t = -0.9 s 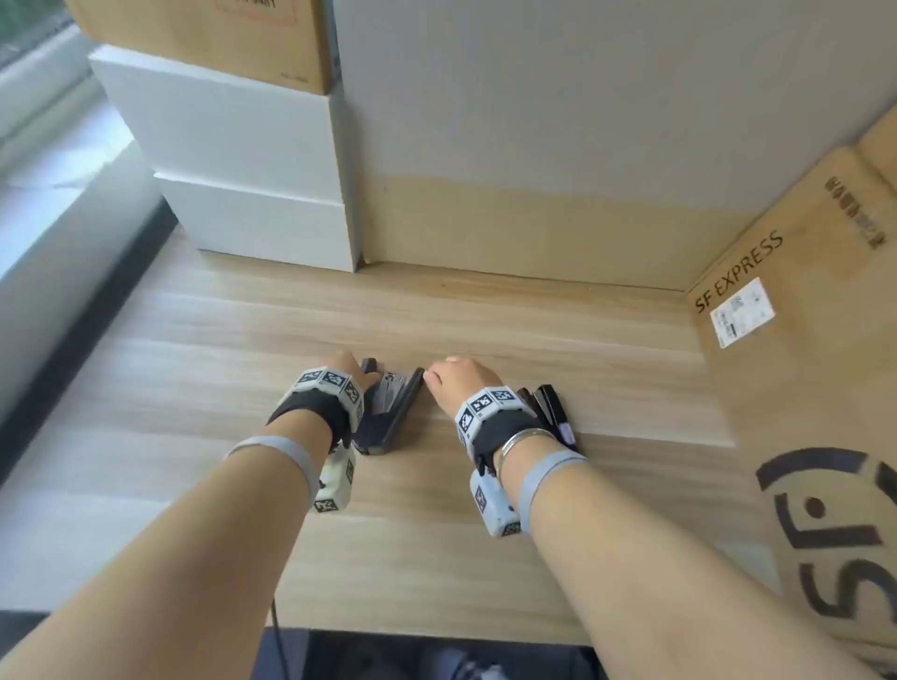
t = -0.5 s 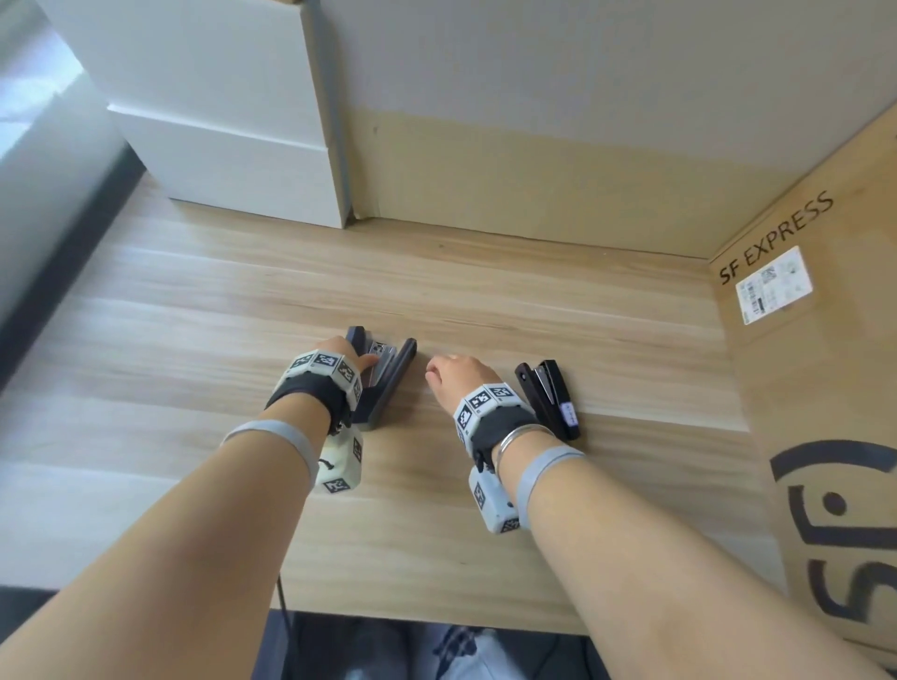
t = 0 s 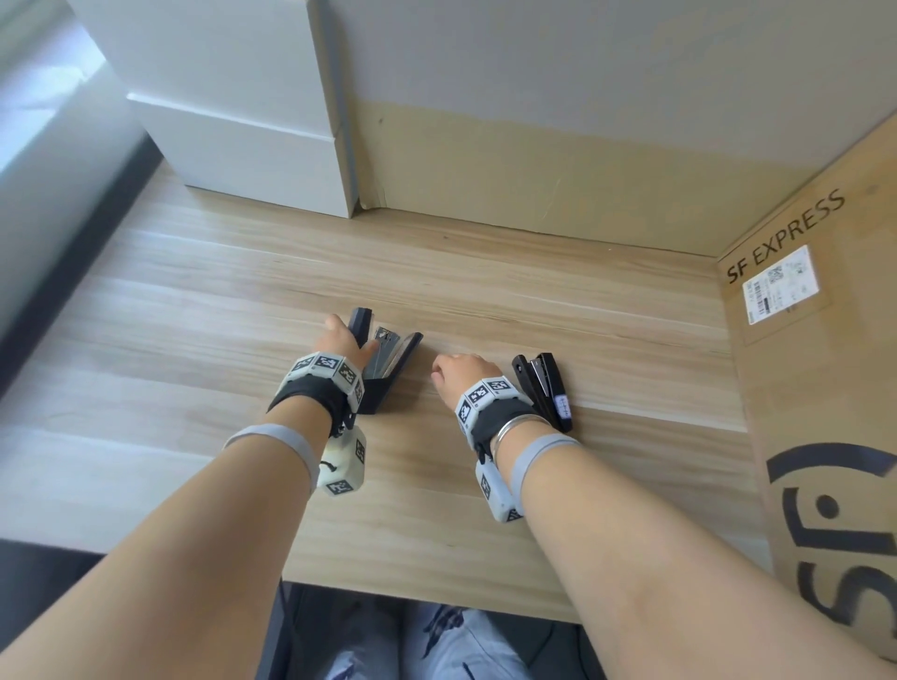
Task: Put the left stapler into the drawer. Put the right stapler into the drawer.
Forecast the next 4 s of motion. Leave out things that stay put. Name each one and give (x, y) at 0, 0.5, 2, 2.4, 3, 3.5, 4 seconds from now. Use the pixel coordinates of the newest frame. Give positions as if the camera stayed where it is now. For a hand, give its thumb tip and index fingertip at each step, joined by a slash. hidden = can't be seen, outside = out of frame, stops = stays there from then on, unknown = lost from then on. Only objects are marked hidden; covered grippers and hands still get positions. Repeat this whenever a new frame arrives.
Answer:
large gray stapler: (378, 359) (355, 377) (111, 628) (141, 607) (138, 614) (125, 646) (125, 646)
left hand: (377, 342)/(342, 337) (365, 369)/(338, 361) (123, 638)/(100, 626) (147, 622)/(125, 602) (140, 628)/(116, 606) (112, 570)/(129, 550) (313, 445)/(319, 431)
right hand: (438, 367)/(439, 369) (421, 383)/(422, 383) (215, 464)/(207, 420) (214, 465)/(207, 420) (212, 465)/(207, 421) (242, 462)/(246, 426) (500, 407)/(504, 376)

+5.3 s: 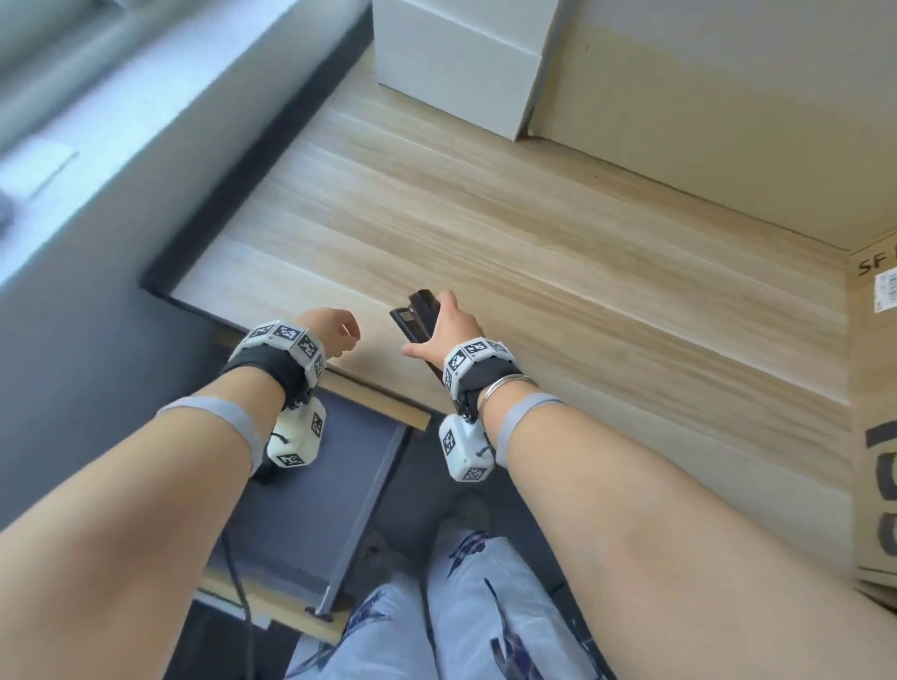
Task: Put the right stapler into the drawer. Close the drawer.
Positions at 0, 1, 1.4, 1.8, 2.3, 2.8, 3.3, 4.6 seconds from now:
small black stapler: (425, 328) (330, 453) (334, 464) (329, 465) (312, 473) (312, 473) (312, 473) hidden
gray drawer with wooden front: (308, 505) (308, 505) (308, 505) (308, 505) (308, 505) (296, 486) (304, 454) (322, 391)
left hand: (348, 339)/(353, 338) (248, 461)/(259, 460) (248, 466)/(262, 463) (244, 481)/(258, 478) (193, 545)/(196, 544) (189, 608)/(201, 587) (237, 520)/(229, 536) (333, 374)/(314, 408)
right hand: (399, 350)/(437, 307) (316, 451)/(343, 438) (323, 460)/(352, 451) (328, 453)/(355, 445) (293, 387)/(289, 398) (390, 328)/(380, 312) (404, 323)/(402, 290) (411, 318)/(420, 284)

